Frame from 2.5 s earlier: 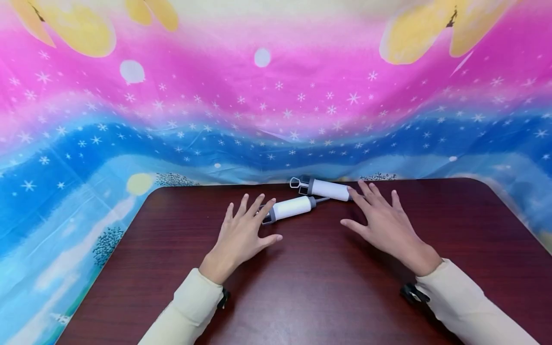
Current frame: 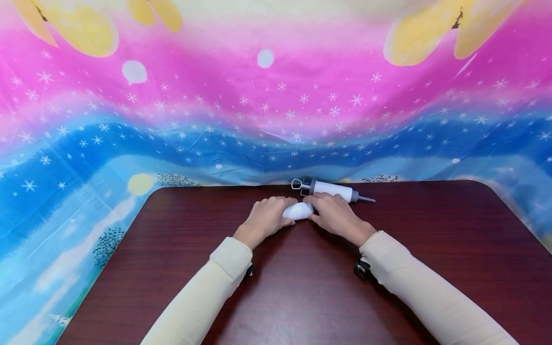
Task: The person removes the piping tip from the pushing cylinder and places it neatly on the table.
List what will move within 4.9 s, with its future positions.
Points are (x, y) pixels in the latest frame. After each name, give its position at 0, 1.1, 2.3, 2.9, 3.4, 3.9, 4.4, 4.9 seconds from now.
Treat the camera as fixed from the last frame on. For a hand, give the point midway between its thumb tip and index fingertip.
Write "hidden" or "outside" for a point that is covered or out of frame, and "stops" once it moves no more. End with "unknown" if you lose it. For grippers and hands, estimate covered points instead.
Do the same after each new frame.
white piping syringe cylinder: (293, 212) (296, 217) stops
right hand: (308, 209) (316, 216) (323, 221) (323, 223) (325, 224) (324, 219) stops

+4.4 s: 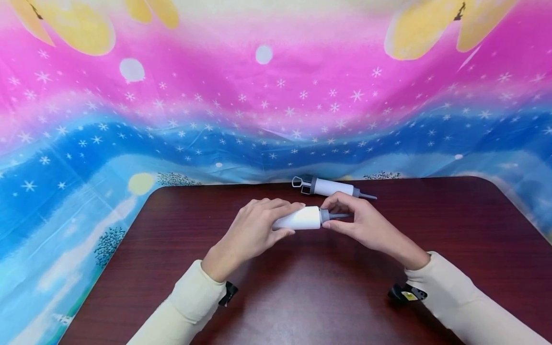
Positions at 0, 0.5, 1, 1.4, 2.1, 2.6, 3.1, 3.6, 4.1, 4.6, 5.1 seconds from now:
white piping syringe cylinder: (296, 219) (296, 220) (295, 219) (295, 220) (295, 221) (296, 220) (295, 220) (295, 220) (293, 220) (288, 217) (273, 217)
left hand: (302, 220) (301, 220) (301, 219) (301, 219) (301, 221) (301, 220) (301, 221) (300, 222) (299, 222) (292, 218) (277, 217)

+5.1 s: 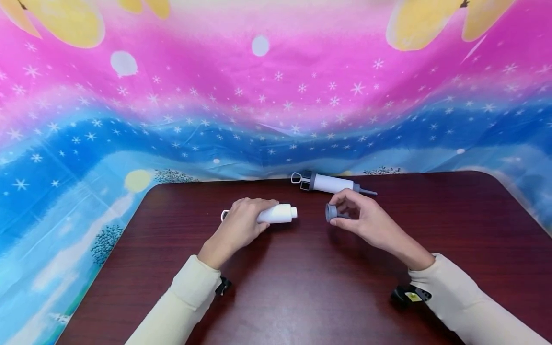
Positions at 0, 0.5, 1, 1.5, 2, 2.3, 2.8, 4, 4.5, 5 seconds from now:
white piping syringe cylinder: (272, 215) (263, 214) (261, 212) (261, 212) (259, 212) stops
gray screw ring cap: (331, 213) (331, 212) (332, 213) (332, 214) (332, 214) (332, 214) (328, 216) (322, 220) (320, 220) (316, 216)
long gray piping tip: (343, 216) (343, 215) (344, 216) (344, 216) (343, 216) (343, 216) (340, 217) hidden hidden (327, 218)
left hand: (276, 214) (267, 214) (265, 213) (264, 212) (264, 212) (265, 211) (285, 214) (325, 220) (324, 219) (322, 217)

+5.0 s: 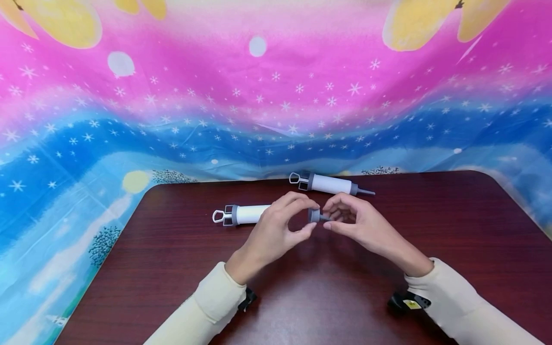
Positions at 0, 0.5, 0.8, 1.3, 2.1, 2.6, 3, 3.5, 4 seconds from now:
gray screw ring cap: (314, 216) (313, 212) (313, 212) (314, 216) (317, 218) (318, 217) (319, 216) (323, 215) (326, 213)
long gray piping tip: (325, 218) (324, 218) (324, 218) (325, 220) (323, 220) (311, 220) stops

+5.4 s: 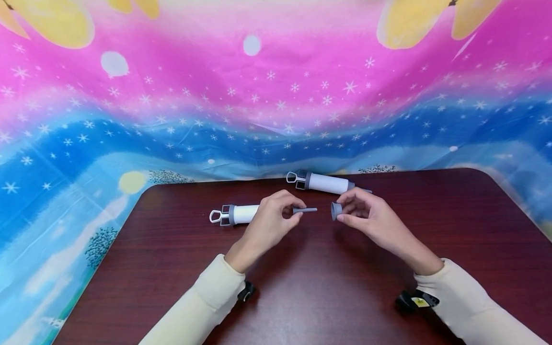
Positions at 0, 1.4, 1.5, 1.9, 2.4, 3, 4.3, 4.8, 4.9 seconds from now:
gray screw ring cap: (336, 212) (355, 210) (356, 209) (358, 209) stops
long gray piping tip: (305, 210) (322, 213) (322, 213) (324, 214) (328, 213) stops
left hand: (306, 211) (324, 213) (324, 214) (326, 214) (329, 213) (331, 215) stops
right hand: (340, 211) (358, 207) (359, 207) stops

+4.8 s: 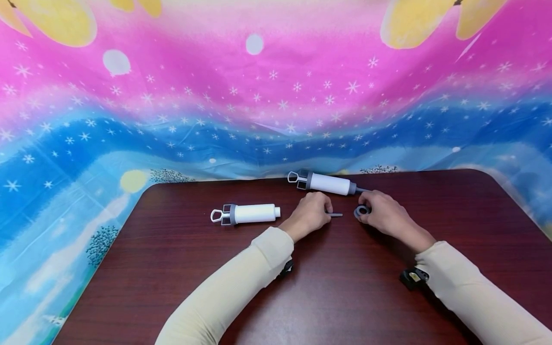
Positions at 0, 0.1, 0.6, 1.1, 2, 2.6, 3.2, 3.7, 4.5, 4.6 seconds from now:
left hand: (334, 217) (334, 217) (334, 217) (328, 211) (324, 200) (333, 188) (337, 183) (333, 182) (338, 182) (339, 183)
right hand: (363, 211) (363, 211) (363, 211) (363, 208) (359, 199) (354, 190) (348, 185) stops

